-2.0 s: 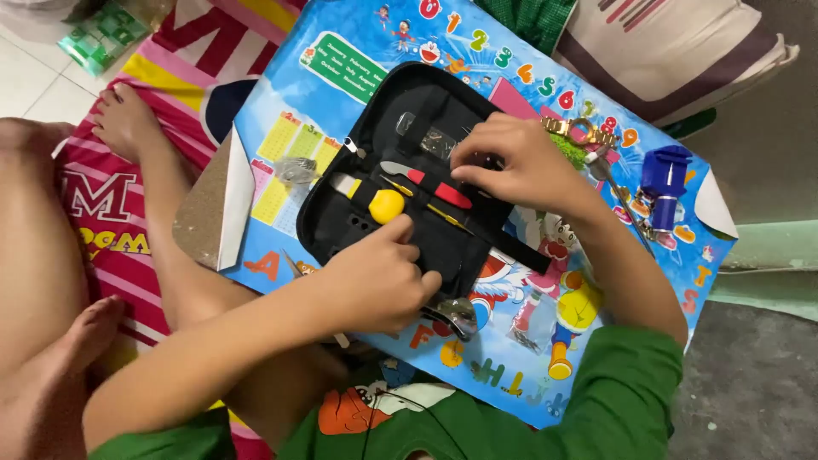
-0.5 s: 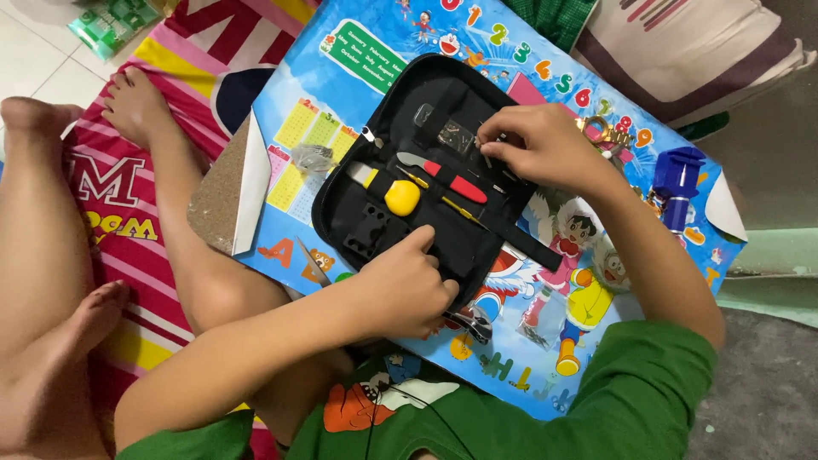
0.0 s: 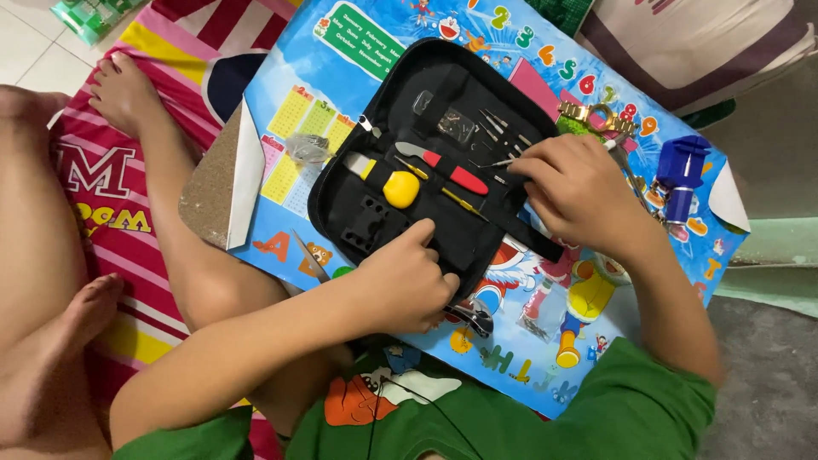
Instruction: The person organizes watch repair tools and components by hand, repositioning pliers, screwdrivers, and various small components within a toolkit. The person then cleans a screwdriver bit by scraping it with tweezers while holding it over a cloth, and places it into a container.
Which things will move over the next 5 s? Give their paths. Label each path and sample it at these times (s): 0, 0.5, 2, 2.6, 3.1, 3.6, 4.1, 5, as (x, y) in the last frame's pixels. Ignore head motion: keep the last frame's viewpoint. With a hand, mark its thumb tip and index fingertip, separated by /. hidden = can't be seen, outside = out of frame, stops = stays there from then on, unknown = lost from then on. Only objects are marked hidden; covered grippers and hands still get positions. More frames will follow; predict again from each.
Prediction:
black zippered tool case: (432, 170) (422, 171) (414, 164) (410, 164) (411, 164) (399, 162) stops
silver watch case wrench: (468, 316) (469, 314) (451, 335) (446, 335) (445, 340) (441, 347) (477, 282) (497, 300)
small metal precision screwdriver: (501, 164) (499, 178) (474, 155) (464, 148) (468, 149) (454, 141) (451, 142) (460, 141)
left hand: (442, 307)/(430, 282) (437, 308)/(429, 285) (425, 315)/(425, 296) (422, 318)/(413, 301) (424, 319)/(406, 305) (421, 322)/(399, 307) (444, 294)/(469, 274) (469, 291)/(481, 283)
right hand: (528, 181)/(518, 167) (511, 151)/(510, 154) (484, 152)/(486, 151) (480, 146)/(482, 135) (486, 149)/(483, 148) (473, 128)/(467, 137) (466, 134)/(468, 130) (477, 130)/(475, 135)

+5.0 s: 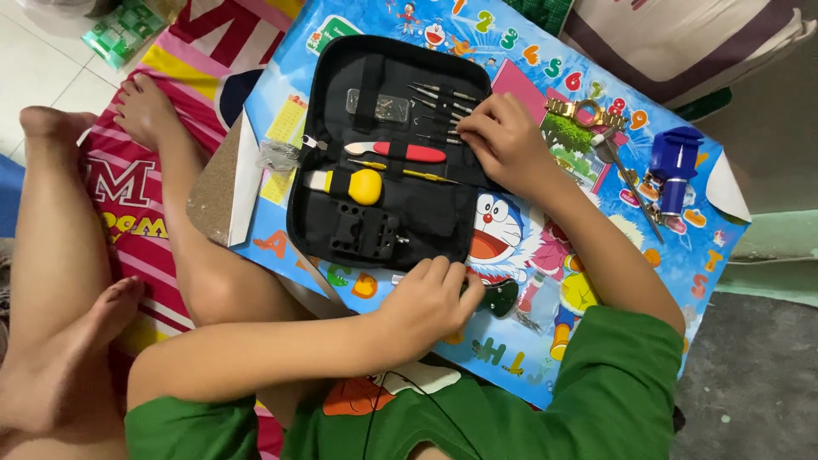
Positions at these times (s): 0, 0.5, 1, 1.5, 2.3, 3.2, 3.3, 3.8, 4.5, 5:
silver watch case wrench: (486, 294) (458, 293) stops
left hand: (459, 286)/(469, 277) (418, 136)/(415, 134) (427, 126)/(419, 130) (423, 139)/(420, 139) (431, 116)/(430, 119) (439, 134)/(442, 120) (441, 136)/(439, 120) (440, 128)/(437, 122) (448, 137)/(444, 128) (409, 188)/(412, 160)
right hand: (464, 128)/(461, 133) (463, 139)/(459, 134) (466, 136)/(459, 130) (463, 138)/(461, 128) (471, 136)/(474, 135) (472, 139)/(470, 129) (476, 141)/(474, 133) (474, 147)/(467, 126) (468, 140)/(466, 139) (463, 140)/(459, 138)

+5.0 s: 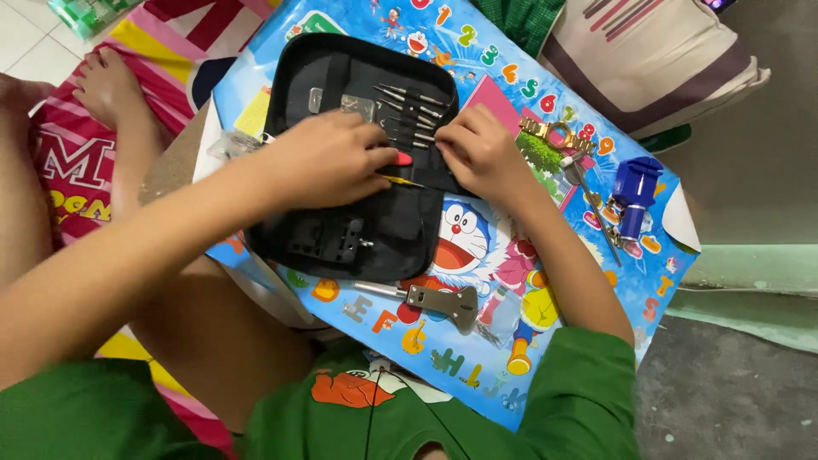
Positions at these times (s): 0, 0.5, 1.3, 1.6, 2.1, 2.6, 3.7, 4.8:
small metal precision screwdriver: (419, 144) (409, 146) (409, 142) (412, 140) (414, 139) (413, 139) (402, 147) (376, 156)
left hand: (383, 184)/(389, 156) (381, 182)/(387, 153) (379, 127)/(382, 123) (382, 100)/(383, 94) (379, 99)/(378, 91) (383, 109)/(378, 100) outside (329, 174)/(334, 154)
right hand: (441, 140)/(437, 138) (422, 126)/(424, 136) (426, 134)/(424, 131) (425, 134)/(424, 130) (427, 135)/(425, 131) (426, 135)/(425, 131) (421, 139)/(419, 137) (437, 310)/(430, 296)

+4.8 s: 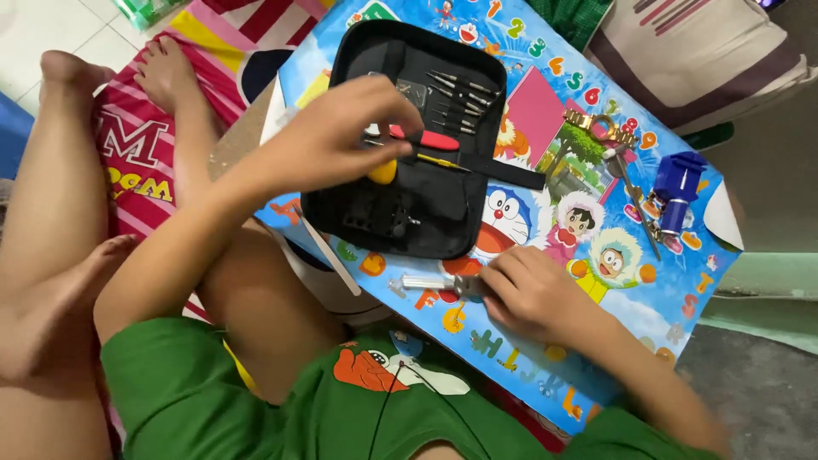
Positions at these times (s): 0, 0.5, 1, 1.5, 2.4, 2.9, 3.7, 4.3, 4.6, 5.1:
black zippered tool case: (405, 139) (413, 133) (414, 137) (413, 142) (422, 142) (420, 150) (408, 146) (411, 150) (413, 145) (416, 140)
silver watch case wrench: (465, 286) (505, 184) (484, 150) (455, 192) (528, 199) (471, 188) (449, 181) (475, 182) stops
yellow-handled case knife: (380, 170) (380, 170) (380, 170) (380, 170) (380, 170) (380, 170) (380, 170) (366, 170) (367, 165) (491, 155)
left hand: (405, 149)/(411, 129) (421, 222)/(415, 182) (407, 237)/(411, 190) (406, 240)/(405, 193) (349, 227)/(370, 154) (352, 223)/(374, 153) (334, 169)/(353, 149) (329, 199)/(327, 152) (333, 205)/(322, 150) (330, 192)/(320, 151)
right hand: (489, 290)/(485, 275) (557, 160)/(539, 166) (509, 107)/(507, 114) (472, 162)/(456, 160) (565, 209)/(568, 192) (495, 205)/(497, 192) (455, 179)/(472, 124) (374, 186)/(373, 157) (372, 183)/(380, 159) (497, 171)/(513, 142)

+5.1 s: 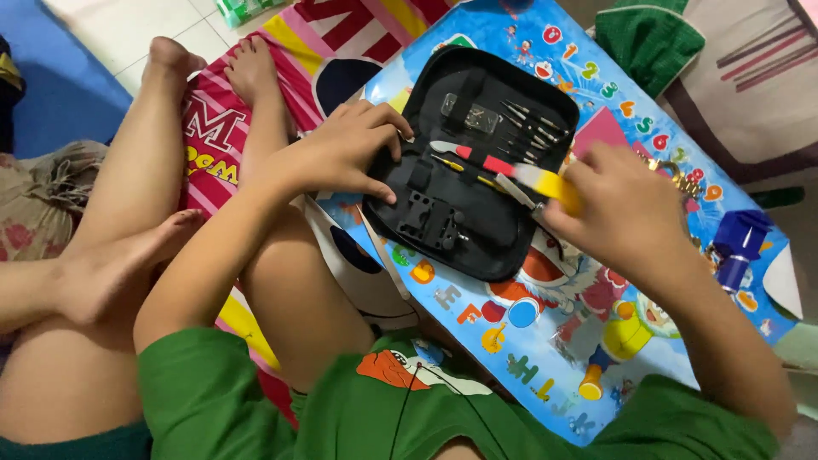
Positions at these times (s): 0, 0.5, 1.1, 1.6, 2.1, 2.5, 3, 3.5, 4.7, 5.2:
silver watch case wrench: (532, 206) (532, 206) (484, 192) (466, 188) (440, 181) (444, 189) stops
yellow-handled case knife: (552, 187) (598, 271) hidden hidden hidden hidden hidden hidden hidden hidden
left hand: (390, 201)/(387, 161) (407, 189)/(397, 175) (412, 171)/(404, 174) (411, 169)/(409, 170) (414, 172)/(409, 169) (377, 175)/(388, 150) (382, 171)/(390, 152) (381, 164)/(385, 149) stops
right hand: (557, 204)/(576, 177) (561, 272)/(574, 216) (506, 215)/(491, 184) (484, 208)/(469, 180) (442, 193)/(439, 174) (456, 205)/(449, 183) (500, 172)/(483, 163) (479, 225)/(484, 194) (466, 207)/(478, 193) (472, 209)/(480, 191)

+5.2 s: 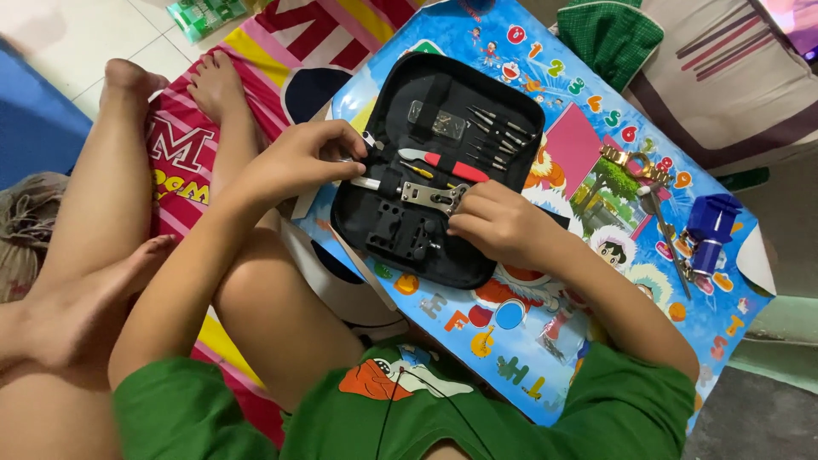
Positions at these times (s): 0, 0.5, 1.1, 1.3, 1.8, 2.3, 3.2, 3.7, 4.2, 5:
black zippered tool case: (438, 170) (434, 168) (437, 168) (437, 169) (432, 171) (436, 169) (461, 167) (440, 167) (450, 162) (457, 158)
silver watch case wrench: (417, 194) (412, 188) (415, 190) (418, 184) (412, 185) (428, 179) stops
yellow-handled case knife: hidden hidden hidden hidden hidden hidden (575, 271) (471, 202) (488, 197) (527, 173)
left hand: (357, 170)/(360, 155) (357, 168)/(360, 154) (358, 173)/(359, 155) (358, 173)/(360, 156) (357, 171)/(357, 156) (359, 164)/(358, 151) (420, 233)/(446, 210) (453, 225)/(449, 223) (460, 240)/(460, 225) (460, 235)/(466, 215)
right hand: (452, 210)/(458, 193) (450, 204)/(448, 185) (450, 216)/(452, 173) (453, 204)/(453, 166) (452, 205)/(446, 172) (486, 225)/(478, 183) (595, 295)/(584, 273) (495, 207)/(473, 204) (478, 205)/(493, 169) (544, 174)/(541, 143)

